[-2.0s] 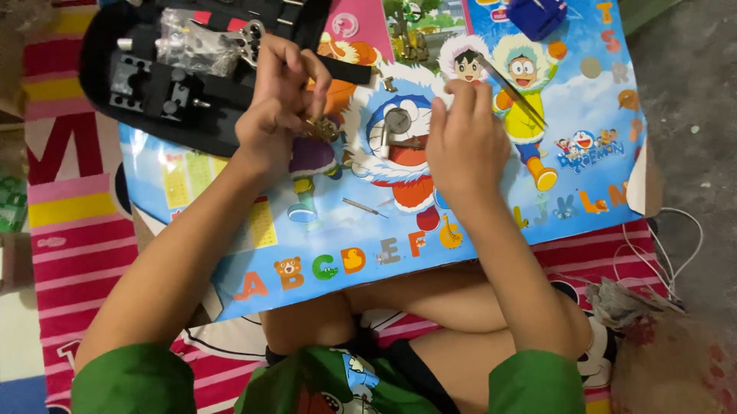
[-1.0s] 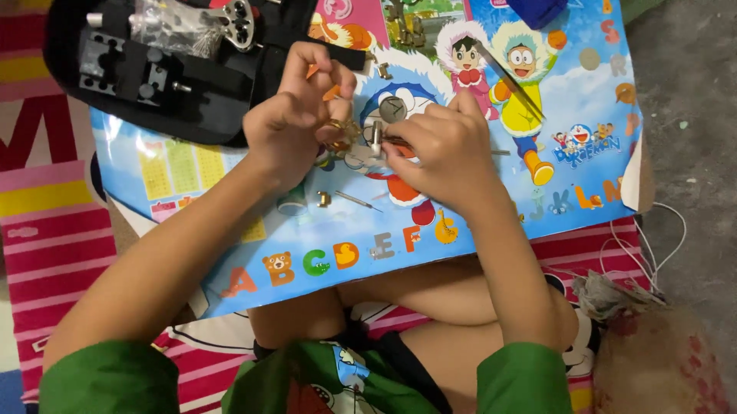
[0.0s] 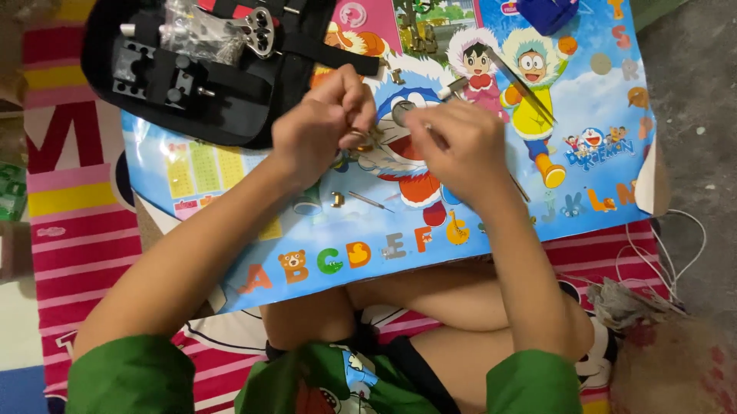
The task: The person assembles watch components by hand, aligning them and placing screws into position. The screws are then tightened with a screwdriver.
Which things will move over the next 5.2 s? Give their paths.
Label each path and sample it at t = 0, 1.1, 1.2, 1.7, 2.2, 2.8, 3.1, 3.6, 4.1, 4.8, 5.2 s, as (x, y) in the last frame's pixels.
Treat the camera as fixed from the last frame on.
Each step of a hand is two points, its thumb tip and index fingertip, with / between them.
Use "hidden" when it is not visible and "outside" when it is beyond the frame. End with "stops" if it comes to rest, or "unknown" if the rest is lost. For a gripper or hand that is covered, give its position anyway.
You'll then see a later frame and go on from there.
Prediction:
gold metal wristwatch: (363, 138) (386, 128) (387, 126) (393, 139) (361, 107) (342, 84) (348, 91) (349, 94) (354, 97) (362, 106) (373, 113)
shiny gold watch band link: (337, 199) (337, 199) (337, 199) (337, 199) (337, 199) hidden hidden hidden hidden (399, 108) (406, 109)
left hand: (341, 114)/(343, 108) (399, 143)/(402, 119) (401, 138)/(406, 117) (398, 128)/(407, 111) (382, 103)/(384, 99) (355, 75)/(363, 73) (363, 83)/(367, 83) (365, 83)/(370, 85) (370, 89)/(375, 90) (388, 113)/(394, 105) (395, 121)/(398, 116)
right hand: (415, 122)/(411, 120) (406, 132)/(402, 123) (409, 129)/(404, 122) (411, 116)/(412, 111) (401, 138)/(400, 143) (339, 191)/(334, 185) (347, 193)/(337, 184) (399, 130)/(394, 118) (410, 119)/(399, 109) (413, 121)/(412, 112) (419, 118)/(421, 108)

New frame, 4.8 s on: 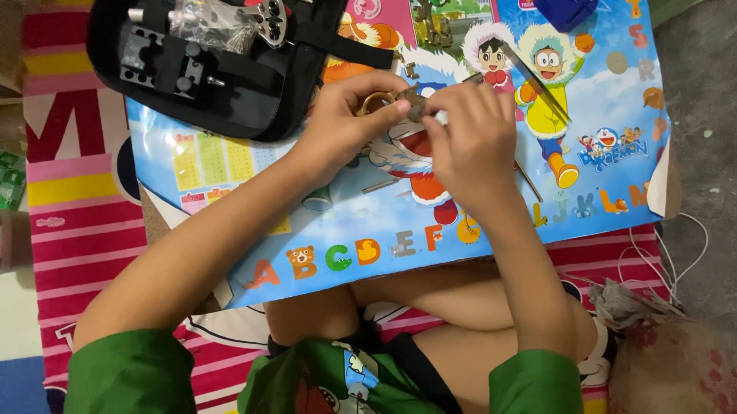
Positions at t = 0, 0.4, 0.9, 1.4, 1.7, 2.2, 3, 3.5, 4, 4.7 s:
gold metal wristwatch: (381, 105) (391, 112) (391, 122) (389, 122) (389, 124) (387, 118) stops
shiny gold watch band link: (417, 107) (424, 109) (427, 120) (425, 121) (425, 121) (423, 121) (422, 112) (423, 112) (426, 117) (426, 117)
left hand: (407, 112)/(413, 104) (413, 120)/(416, 115) (415, 133)/(421, 124) (415, 131)/(421, 125) (417, 134)/(422, 128) (416, 128)/(416, 128) (409, 118)/(407, 117) (410, 119)/(406, 119) (412, 124)/(407, 123) (414, 125)/(408, 125)
right hand: (431, 122)/(432, 112) (438, 119)/(441, 108) (436, 122)/(438, 116) (433, 125)/(437, 117) (431, 125)/(436, 119) (439, 103)/(439, 97) (432, 100)/(434, 103) (428, 99)/(419, 98) (424, 97)/(419, 98) (420, 98)/(420, 99)

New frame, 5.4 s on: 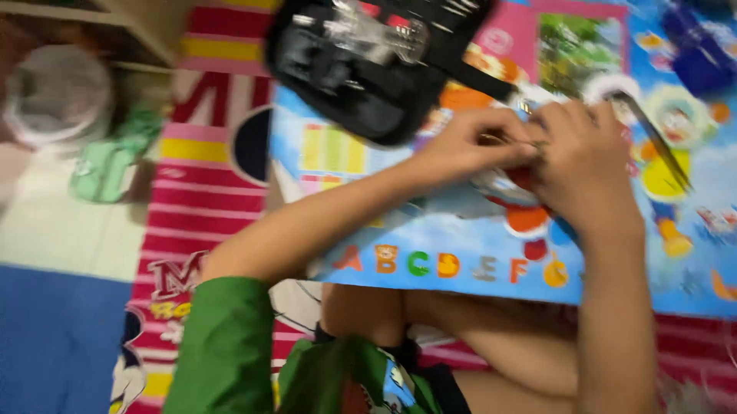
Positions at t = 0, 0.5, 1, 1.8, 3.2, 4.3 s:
gold metal wristwatch: (497, 140) (630, 207) (581, 179) (422, 125) (426, 135) (427, 138)
left hand: (526, 155)/(520, 158) (655, 233)/(656, 238) (601, 199)/(605, 200) (453, 138)/(458, 136) (454, 147)/(460, 148) (453, 150)/(459, 150)
right hand: (535, 146)/(532, 131) (667, 253)/(673, 224) (640, 210)/(645, 188) (503, 140)/(490, 120) (530, 128)/(526, 122) (526, 133)/(533, 115)

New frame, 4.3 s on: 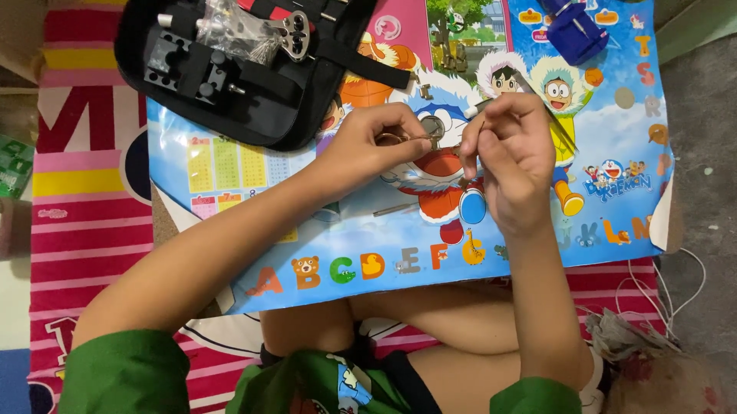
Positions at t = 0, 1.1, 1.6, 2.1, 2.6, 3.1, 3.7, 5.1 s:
gold metal wristwatch: (395, 138) (401, 156) (404, 161) (405, 161) (404, 162) (403, 156) stops
left hand: (421, 149)/(426, 150) (426, 170)/(421, 167) (421, 173)/(418, 169) (421, 173)/(417, 169) (424, 173)/(417, 168) (425, 168)/(422, 163) stops
right hand: (486, 131)/(491, 114) (451, 151)/(450, 149) (440, 156)/(439, 157) (439, 154)/(438, 155) (435, 155)/(434, 153) (437, 169)/(433, 143) (438, 161)/(449, 129) (433, 169)/(430, 154)

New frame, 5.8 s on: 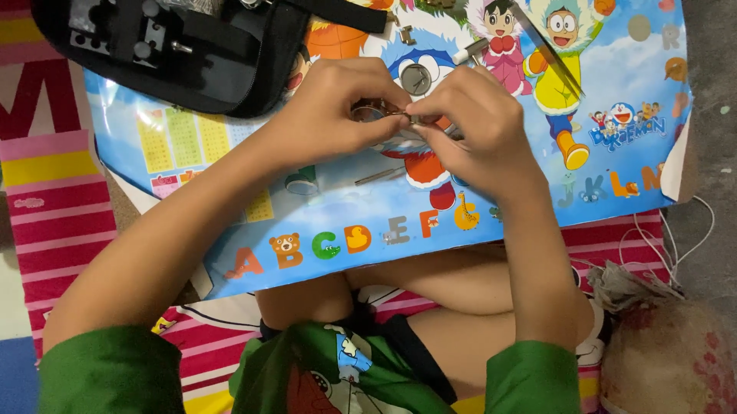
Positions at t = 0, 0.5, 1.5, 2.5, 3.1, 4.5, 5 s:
gold metal wristwatch: (374, 112) (367, 98) (352, 74) (353, 74) (355, 73) (360, 79) (361, 80)
small watchmaker's hammer: (474, 58) (474, 58) (453, 108) (443, 115) (447, 115) (452, 120) (454, 128)
left hand: (397, 126)/(407, 115) (371, 72)/(370, 74) (364, 76)/(358, 77) (365, 77)/(359, 73) (375, 75)/(356, 73) (377, 88)/(363, 79) (378, 89)/(371, 79)
right hand: (419, 123)/(413, 110) (512, 53)/(518, 18) (426, 80)/(421, 70) (418, 89)/(413, 80) (418, 89)/(408, 74) (420, 96)/(411, 79) (422, 100)/(412, 81)

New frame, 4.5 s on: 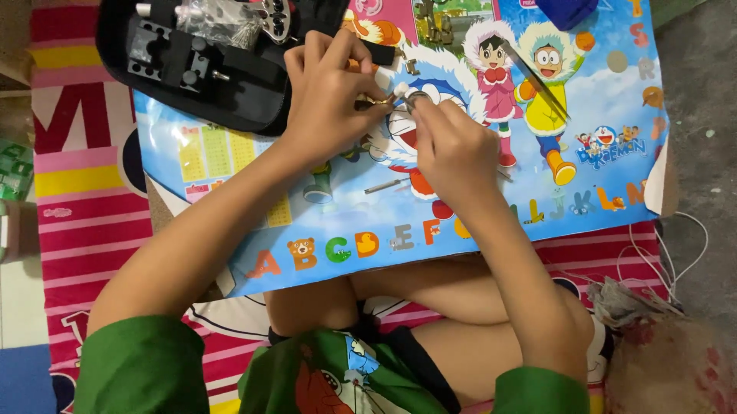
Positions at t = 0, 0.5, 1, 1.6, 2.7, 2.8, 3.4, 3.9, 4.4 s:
gold metal wristwatch: (373, 101) (374, 102) (374, 103) (376, 109) (386, 113) (383, 111) (357, 79) (400, 114) (392, 123)
small watchmaker's hammer: (454, 133) (456, 140) (456, 142) (504, 120) (511, 123) stops
left hand: (388, 109)/(376, 102) (388, 110)/(383, 102) (387, 112)/(388, 103) (389, 114)/(397, 111) (383, 113)/(398, 89) (382, 111)/(398, 87) (357, 76)/outside (392, 119)/(393, 36) (395, 124)/(367, 97)
right hand: (426, 115)/(418, 101) (427, 119)/(418, 102) (432, 119)/(420, 97) (492, 93)/(495, 75) (472, 97)/(474, 78) (450, 105)/(451, 84) (384, 150)/(363, 115) (388, 147)/(411, 127) (403, 161)/(397, 145)

